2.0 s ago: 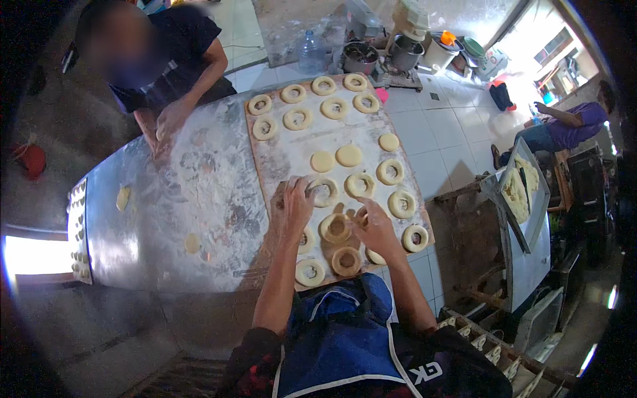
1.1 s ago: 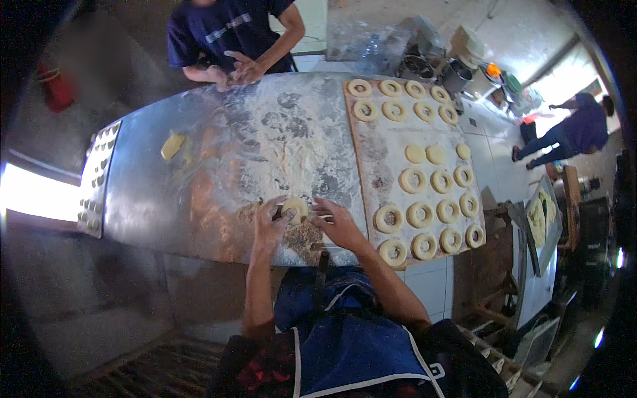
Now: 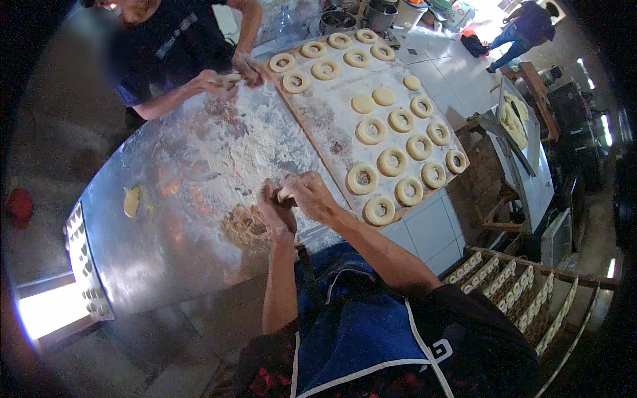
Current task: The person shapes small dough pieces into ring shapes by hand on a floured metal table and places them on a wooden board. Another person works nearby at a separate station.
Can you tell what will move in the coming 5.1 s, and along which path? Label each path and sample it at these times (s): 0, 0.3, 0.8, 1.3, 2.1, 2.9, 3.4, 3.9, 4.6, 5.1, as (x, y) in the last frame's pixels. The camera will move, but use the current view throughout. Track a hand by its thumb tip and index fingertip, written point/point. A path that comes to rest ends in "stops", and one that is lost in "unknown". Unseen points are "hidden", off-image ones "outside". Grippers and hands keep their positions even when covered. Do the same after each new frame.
dough piece: (284, 195) (294, 197) (333, 188) (352, 170) (335, 145) stops
dough piece: (384, 97) (384, 97) (384, 97) (384, 97) (382, 94) (297, 200) (298, 208) (307, 198) (348, 166) (373, 141)
left hand: (253, 185)/(271, 188) (262, 189)/(284, 186) (310, 180)/(319, 183) (318, 162)/(318, 163) (325, 149)/(313, 144) (280, 232)/(274, 231) (300, 210)/(293, 204) (295, 203)/(291, 194) (314, 164)/(333, 158) (334, 138)/(348, 137)
right hand: (284, 178)/(292, 198) (290, 189)/(302, 199) (338, 180)/(343, 191) (359, 162)/(357, 169) (384, 100)/(386, 86) (299, 195)/(299, 182) (311, 209)/(299, 193) (314, 176)/(315, 180) (355, 146)/(356, 170) (380, 129)/(380, 143)

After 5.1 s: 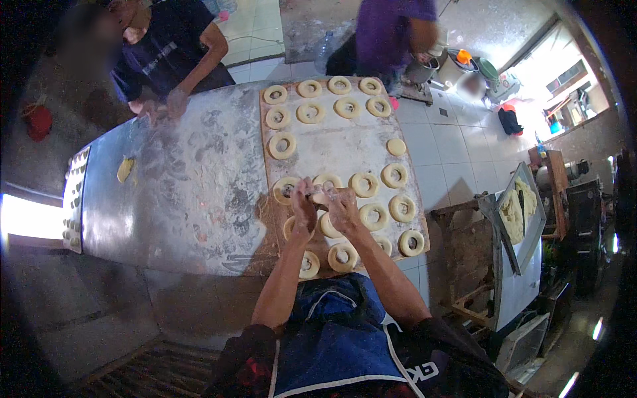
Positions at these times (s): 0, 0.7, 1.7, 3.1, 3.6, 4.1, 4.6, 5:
dough piece: (320, 198) (357, 134) (361, 141) stops
dough piece: (396, 146) (396, 146) (375, 155) (261, 247) (267, 254) (319, 226) (349, 200) (360, 198)
left hand: (290, 183)/(306, 186) (331, 114)/(337, 119) (328, 181)/(323, 175) (244, 241)/(251, 243) (247, 241)/(259, 247) (293, 215)/(300, 214) (330, 187)/(335, 196) (343, 179)/(348, 190)
right hand: (324, 190)/(326, 202) (361, 144)/(369, 135) (376, 162)/(382, 152) (262, 240)/(268, 242) (265, 251)/(272, 253) (318, 222)/(320, 229) (357, 198)/(357, 209) (366, 195)/(366, 205)

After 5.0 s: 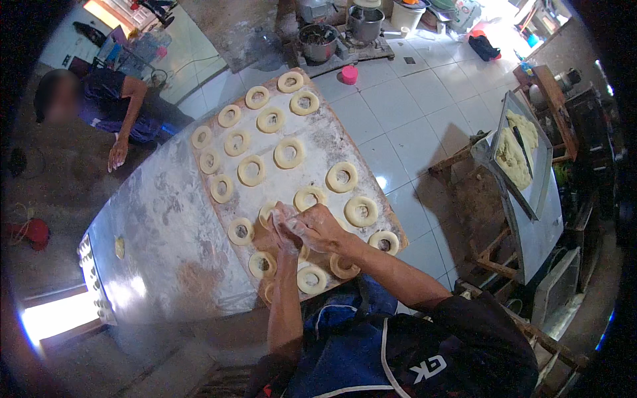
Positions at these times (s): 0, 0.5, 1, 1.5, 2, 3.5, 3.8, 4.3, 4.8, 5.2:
dough piece: (289, 153) (289, 153) (289, 153) (289, 153) (296, 151) outside outside hidden hidden hidden
dough piece: (293, 224) (314, 199) (339, 177) (333, 133) (333, 133) (333, 133) (333, 133) hidden hidden hidden
wooden board of dough rings: (284, 186) (284, 186) (284, 186) (284, 186) (292, 183) (162, 363) (190, 395) outside outside outside
left hand: (270, 210)/(283, 216) (298, 190)/(305, 189) (316, 164)/(321, 170) (311, 123)/(304, 122) (305, 151)/(293, 144) outside outside outside outside outside
right hand: (289, 225)/(302, 228) (314, 200)/(325, 209) (339, 171)/(339, 183) (366, 155)/(377, 131) (405, 214)/(402, 219) (210, 276)/(204, 281) (160, 343)/(170, 345) (175, 391)/(183, 392) outside outside

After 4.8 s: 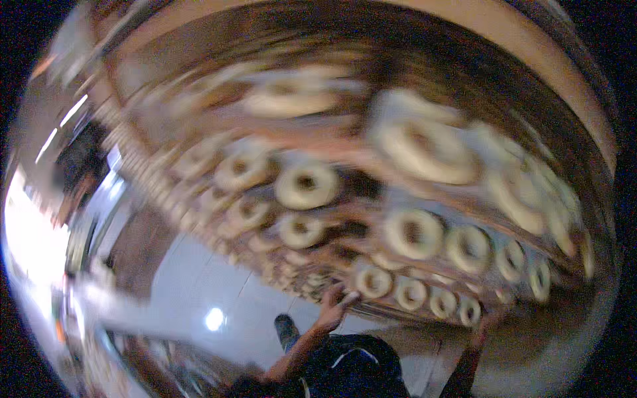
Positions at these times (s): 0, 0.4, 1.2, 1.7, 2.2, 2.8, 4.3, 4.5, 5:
wooden board of dough rings: (418, 294) (426, 276) hidden hidden hidden hidden hidden hidden hidden
dough ball: hidden hidden (123, 386) (129, 382) outside outside outside outside outside
dough ball: hidden hidden (107, 373) (108, 371) (113, 374) outside outside stops
left hand: (357, 293)/(355, 283) (362, 316)/(358, 307) (131, 386)/(131, 389) (132, 379)/(132, 387) outside outside outside outside outside
right hand: (502, 281)/(494, 276) (419, 285)/(403, 278) (145, 367)/(144, 366) (117, 369)/(113, 376) (120, 370)/(120, 376) outside outside outside outside

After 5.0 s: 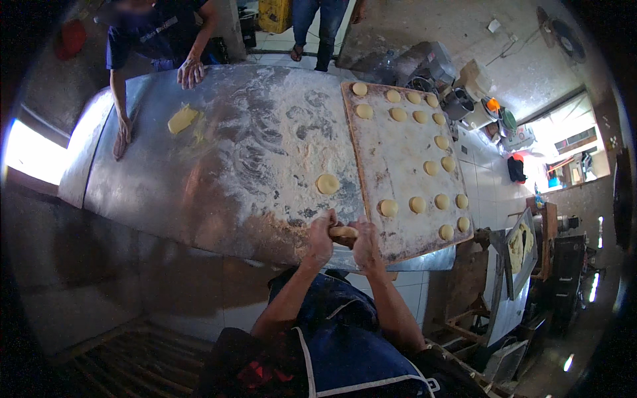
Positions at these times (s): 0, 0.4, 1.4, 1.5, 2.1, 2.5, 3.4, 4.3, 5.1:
dough ball: (342, 233) (366, 236) (399, 240) (394, 244) stops
dough ball: (388, 207) (388, 207) (388, 207) (388, 207) (386, 204) (372, 214) (292, 196) stops
dough ball: (417, 204) (417, 204) (417, 204) (417, 204) (412, 201) (403, 207) (324, 210) (367, 215) (406, 237)
left hand: (326, 215)/(333, 222) (351, 213)/(356, 213) (379, 225)/(377, 224) (376, 228)/(371, 222) (386, 210)/(378, 201) (375, 216)/(361, 204) (324, 215)/(322, 207) (352, 201)/(355, 205) (389, 218)/(389, 218)
right hand: (355, 217)/(348, 235) (376, 230)/(369, 239) (399, 249)/(405, 237) (400, 252)/(417, 233) (405, 202)/(414, 195) (397, 211)/(402, 203) (326, 216)/(338, 197) (377, 204)/(367, 211) (411, 233)/(406, 241)

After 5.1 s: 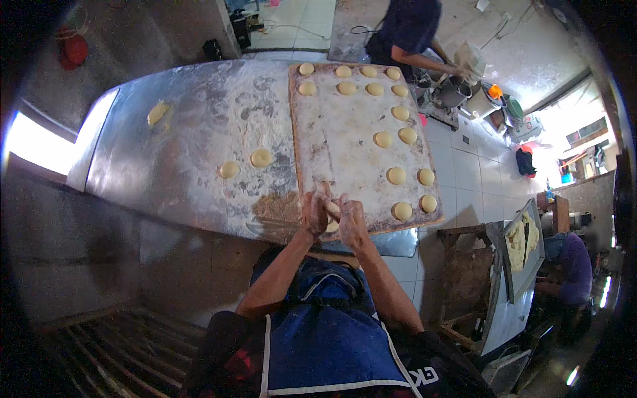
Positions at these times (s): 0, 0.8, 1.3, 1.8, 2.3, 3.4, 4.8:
dough ball: (332, 208) (341, 220) (326, 177) (321, 182) stops
dough ball: (402, 211) (402, 211) (402, 211) (403, 210) (345, 199) (274, 186) (294, 194)
left hand: (319, 189)/(324, 190) (328, 202)/(333, 208) (308, 172)/(307, 172) (319, 175)/(312, 167) (230, 194)/(229, 190) (227, 198)/(227, 191) (283, 177)/(285, 174)
right hand: (336, 203)/(340, 214) (343, 213)/(344, 220) (328, 182)/(336, 181) (401, 213)/(414, 203) (344, 206)/(351, 196) (281, 190)/(291, 176) (309, 177)/(295, 192)

